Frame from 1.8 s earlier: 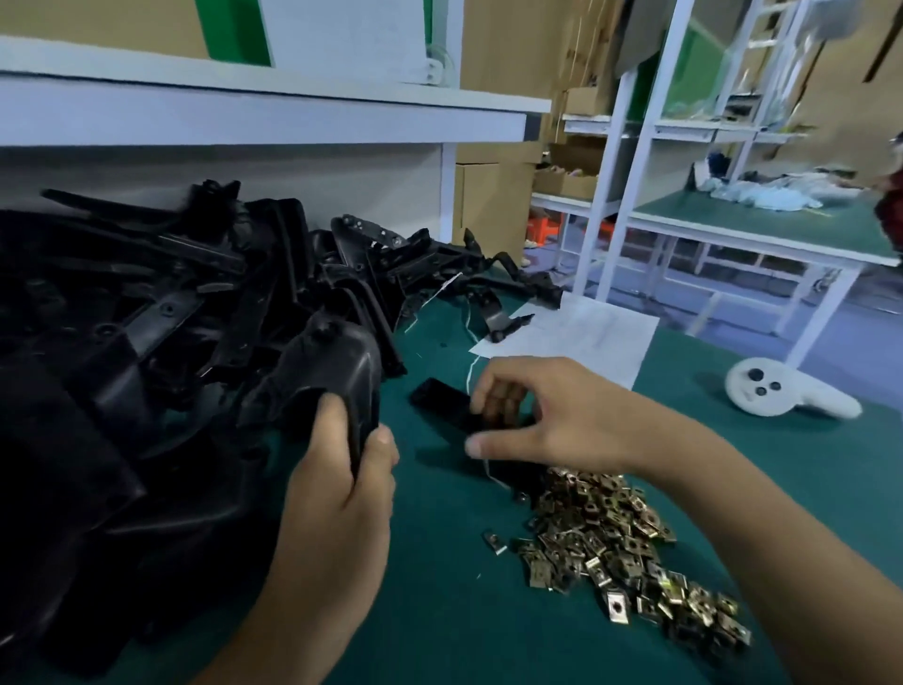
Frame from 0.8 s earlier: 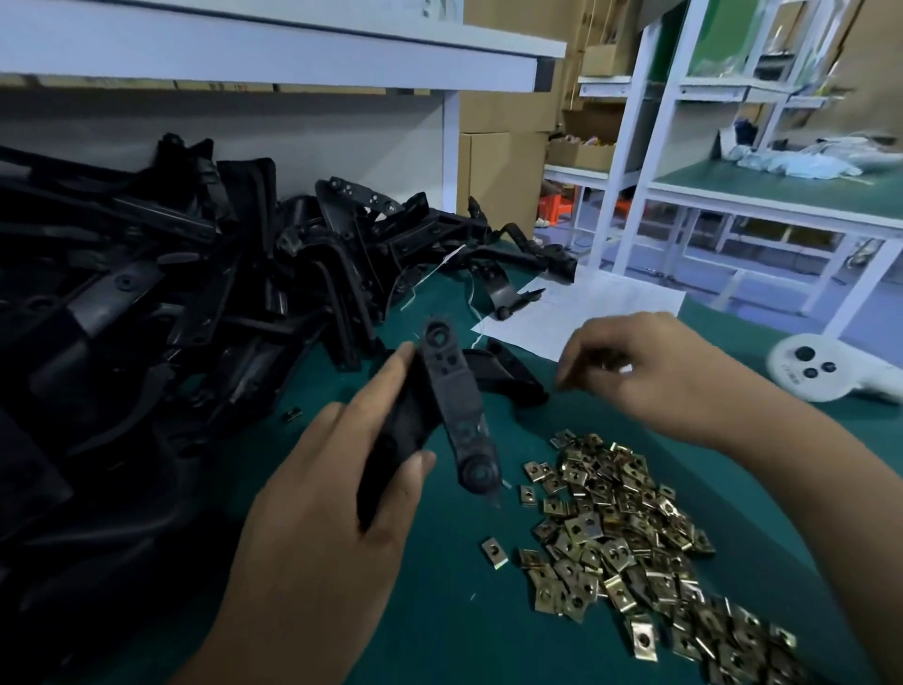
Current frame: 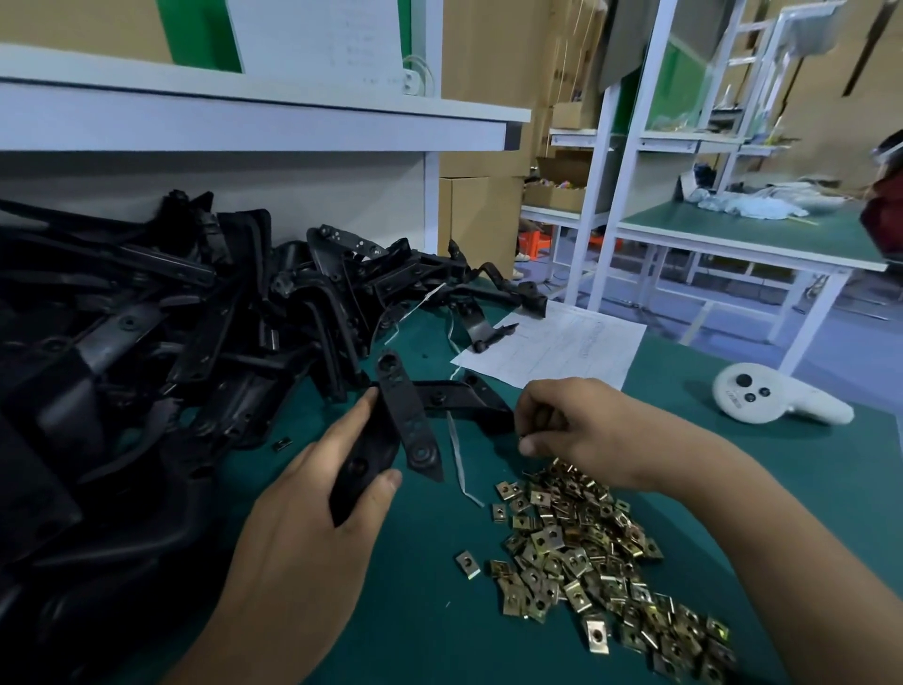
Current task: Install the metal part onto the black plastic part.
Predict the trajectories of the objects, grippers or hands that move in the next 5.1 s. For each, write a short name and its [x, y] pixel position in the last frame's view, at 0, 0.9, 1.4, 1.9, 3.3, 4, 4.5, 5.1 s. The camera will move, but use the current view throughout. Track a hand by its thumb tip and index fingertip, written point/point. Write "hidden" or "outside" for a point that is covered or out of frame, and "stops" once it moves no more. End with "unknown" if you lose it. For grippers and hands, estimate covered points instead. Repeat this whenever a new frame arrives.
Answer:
black plastic bracket: hidden [392, 428] [402, 432] [416, 433] [454, 471] [459, 477] [446, 457] [422, 440]
brass metal clip: hidden hidden [520, 429] [467, 387] [499, 441] [505, 452] [468, 427] [441, 414]
right hand: [520, 443]/[523, 435] [528, 451]/[513, 453] [532, 437]/[517, 420] [478, 405]/[472, 375] [515, 456]/[503, 438] [511, 460]/[450, 400] [488, 423]/[469, 396] [486, 467]/[491, 461]

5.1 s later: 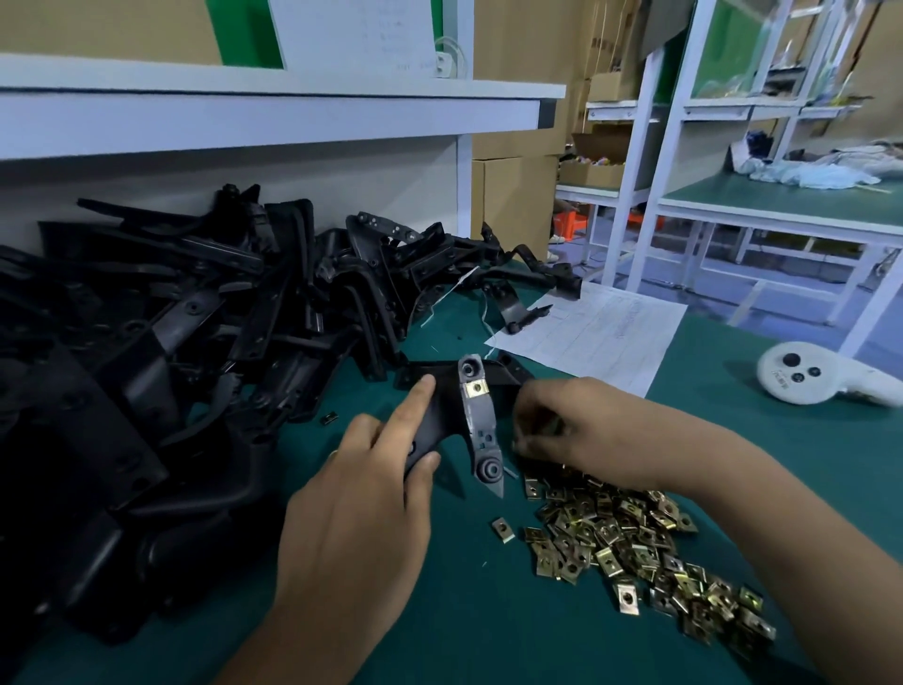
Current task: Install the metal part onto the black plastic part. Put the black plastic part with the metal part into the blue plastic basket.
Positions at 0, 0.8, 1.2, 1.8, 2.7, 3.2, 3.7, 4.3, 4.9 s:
black plastic bracket: [459, 412] [419, 390] [432, 402] [432, 412] [497, 382] hidden hidden hidden hidden
black plastic bracket: [440, 371] [440, 371] [440, 371] [440, 371] [440, 371] [440, 371] [440, 371] [463, 371] [438, 412]
brass metal clip: [477, 388] [435, 357] [447, 363] [442, 368] [544, 367] hidden hidden hidden hidden
brass metal clip: hidden [470, 396] [475, 417] [445, 432] hidden hidden hidden hidden hidden
left hand: [439, 447]/[421, 358] [415, 434]/[389, 347] [422, 447]/[412, 358] [413, 455]/[418, 359] [422, 433]/[419, 350] unknown
right hand: [520, 442]/[524, 435] [488, 398]/[473, 391] [490, 423]/[477, 413] [456, 428]/[465, 432] [512, 368]/[543, 414] unknown

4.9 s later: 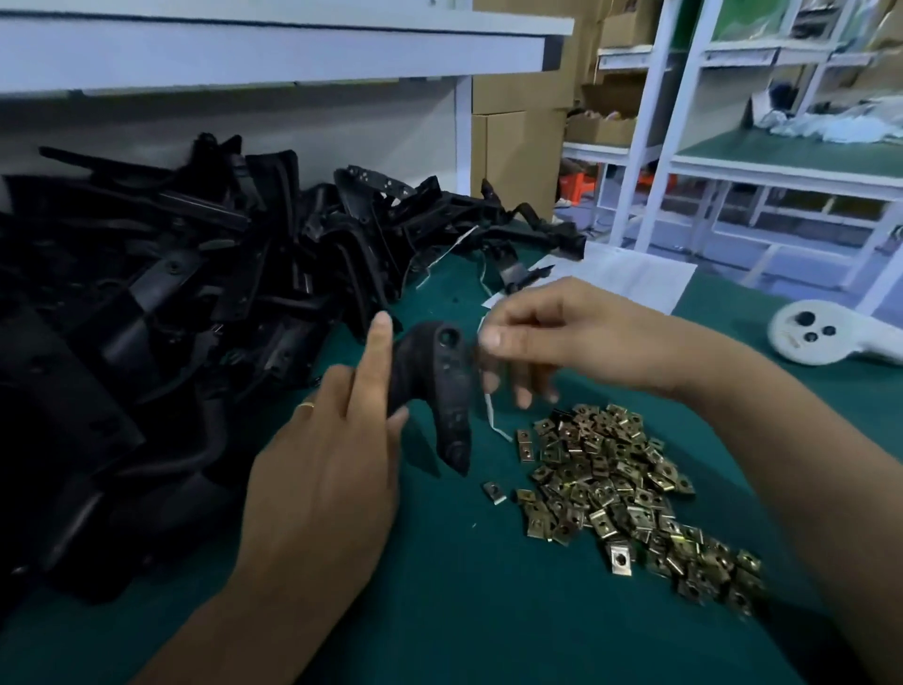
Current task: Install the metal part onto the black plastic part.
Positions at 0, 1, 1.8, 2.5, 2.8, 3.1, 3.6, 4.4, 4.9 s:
black plastic bracket: [430, 374] [408, 396] [410, 371] [419, 381] [424, 386] [431, 395] [439, 401] [455, 416] [439, 401]
brass metal clip: hidden hidden [452, 336] [452, 352] [464, 356] [465, 366] [464, 370] [488, 389] [484, 375]
left hand: [404, 412]/[375, 317] [405, 430]/[391, 363] [393, 416]/[382, 326] [391, 419]/[394, 340] [407, 420]/[413, 341] [397, 437]/[414, 350] [399, 441]/[429, 368] [429, 455]/[441, 373] [410, 445]/[429, 362]
right hand: [481, 344]/[489, 373] [526, 471]/[517, 453] [463, 335]/[447, 341] [460, 351]/[449, 365] [478, 360]/[438, 362] [477, 376]/[440, 380] [471, 378]/[462, 399] [498, 400]/[515, 411] [491, 381]/[463, 398]

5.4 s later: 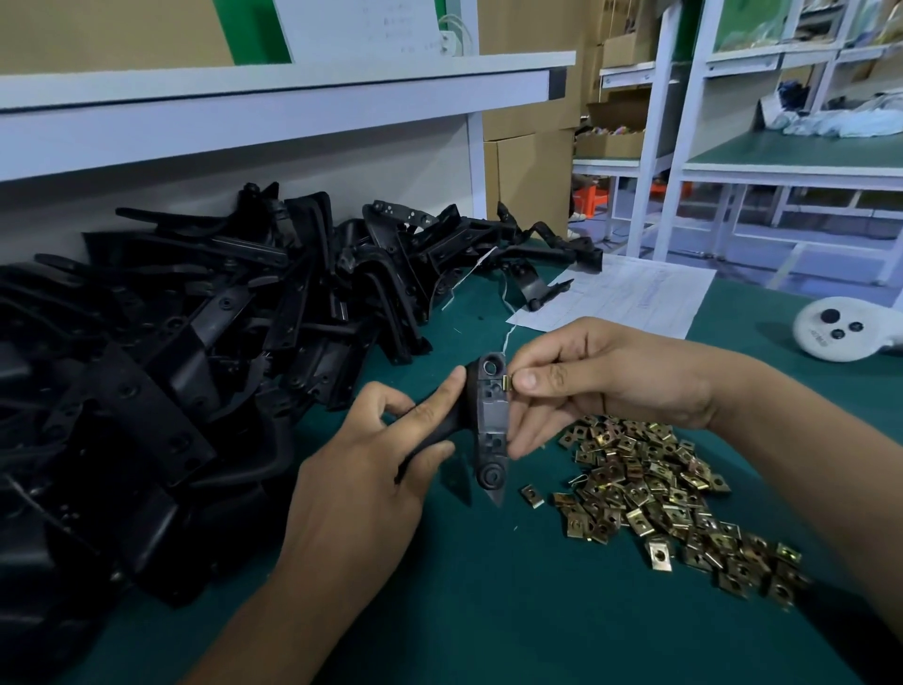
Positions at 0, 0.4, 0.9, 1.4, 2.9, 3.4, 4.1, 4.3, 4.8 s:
black plastic bracket: [476, 417] [474, 414] [473, 408] [469, 405] [459, 387] [440, 385] [441, 386] [445, 387] [420, 373]
brass metal clip: [506, 383] [506, 387] [503, 383] [496, 373] [475, 374] [450, 356] [452, 359] [457, 362] [430, 346]
brass metal clip: hidden hidden hidden hidden hidden hidden hidden [501, 410] [469, 380]
left hand: [451, 448]/[464, 366] [445, 447]/[456, 363] [444, 446]/[454, 364] [442, 440]/[452, 357] [432, 436]/[427, 355] [422, 421]/[407, 337] [429, 425]/[412, 340] [431, 428]/[416, 342] [416, 416]/[389, 331]
right hand: [517, 387]/[497, 415] [511, 394]/[487, 421] [510, 390]/[488, 419] [502, 372]/[479, 400] [441, 375]/[511, 428] [566, 443]/[564, 424] [535, 447]/[540, 432] [507, 419]/[507, 403] [477, 376]/[473, 372]

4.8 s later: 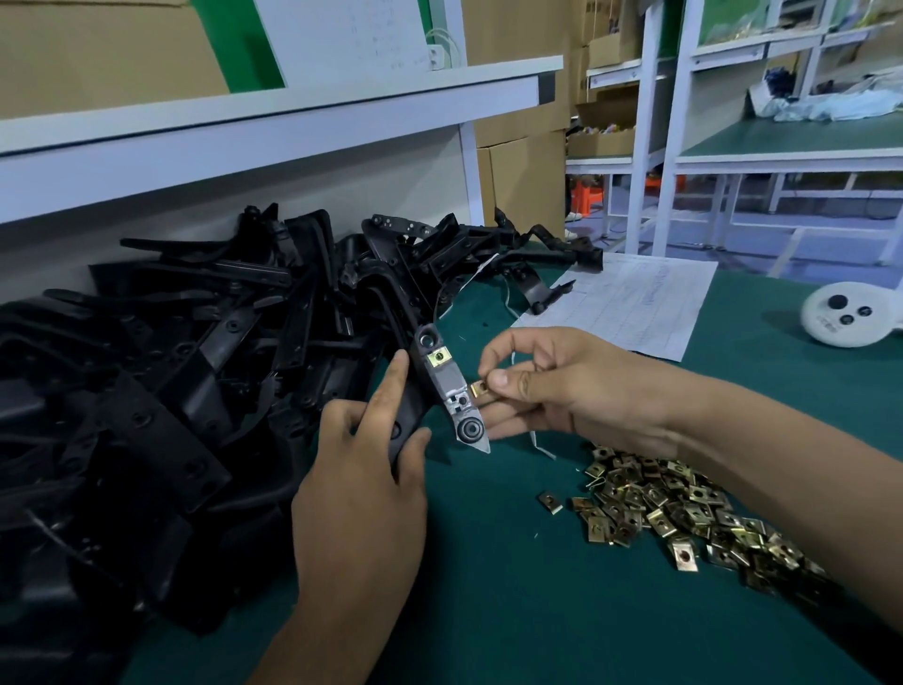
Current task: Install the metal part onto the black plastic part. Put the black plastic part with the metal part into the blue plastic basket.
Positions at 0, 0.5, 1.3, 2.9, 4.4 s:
brass metal clip: [480, 388] [472, 394] [446, 405] hidden hidden
left hand: [428, 428]/[397, 345] [424, 428]/[392, 346] [408, 450]/[397, 350] unknown
right hand: [487, 384]/[483, 380] [480, 380]/[474, 384] [456, 402]/[467, 393] unknown

